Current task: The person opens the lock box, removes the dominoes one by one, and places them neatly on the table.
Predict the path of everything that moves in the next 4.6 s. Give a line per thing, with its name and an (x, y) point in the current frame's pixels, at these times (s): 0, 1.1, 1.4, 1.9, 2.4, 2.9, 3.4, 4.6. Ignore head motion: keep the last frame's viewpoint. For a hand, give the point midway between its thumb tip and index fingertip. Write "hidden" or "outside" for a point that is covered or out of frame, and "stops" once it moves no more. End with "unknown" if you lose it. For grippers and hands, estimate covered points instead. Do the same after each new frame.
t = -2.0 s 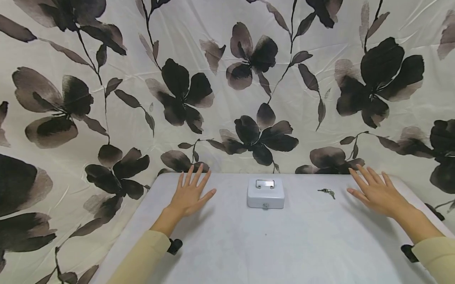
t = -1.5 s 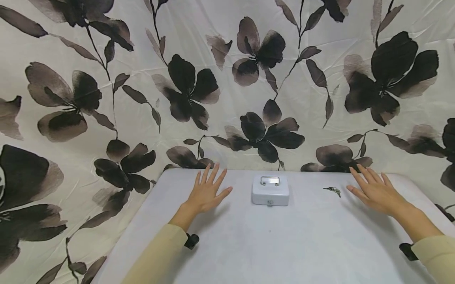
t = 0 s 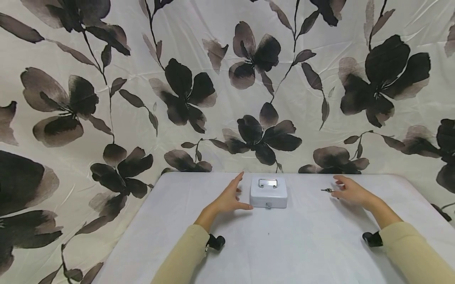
small keys on a ring: (328, 190) (330, 191) (330, 191) (329, 191) (329, 191) (329, 192) (329, 191) (318, 195)
left hand: (241, 187) (250, 188) stops
right hand: (324, 185) (322, 189) (323, 189) (323, 190) (322, 191) (321, 191) (321, 189) (310, 195)

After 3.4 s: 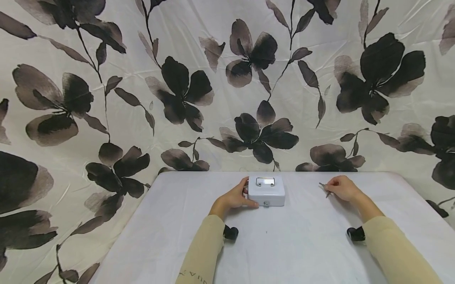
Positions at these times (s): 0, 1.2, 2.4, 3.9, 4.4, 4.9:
small keys on a ring: (326, 189) (315, 192) (307, 193) (288, 196) (283, 199) (277, 200)
right hand: (318, 187) (307, 193) (298, 192) (280, 197) (275, 201) (270, 203)

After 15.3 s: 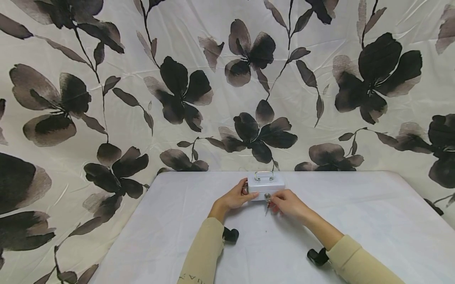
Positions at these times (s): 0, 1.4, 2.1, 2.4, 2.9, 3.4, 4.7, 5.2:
right hand: (263, 200) (264, 207) (268, 208) (274, 203) (277, 189) (274, 184) (268, 186) (269, 185)

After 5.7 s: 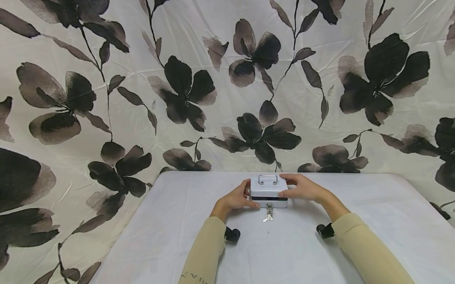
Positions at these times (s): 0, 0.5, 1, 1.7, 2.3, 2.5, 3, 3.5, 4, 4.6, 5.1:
right hand: (272, 184) (272, 181) (272, 179) (272, 175) (271, 172) (272, 171) (272, 169) (273, 168) (273, 166) (273, 164) (274, 163)

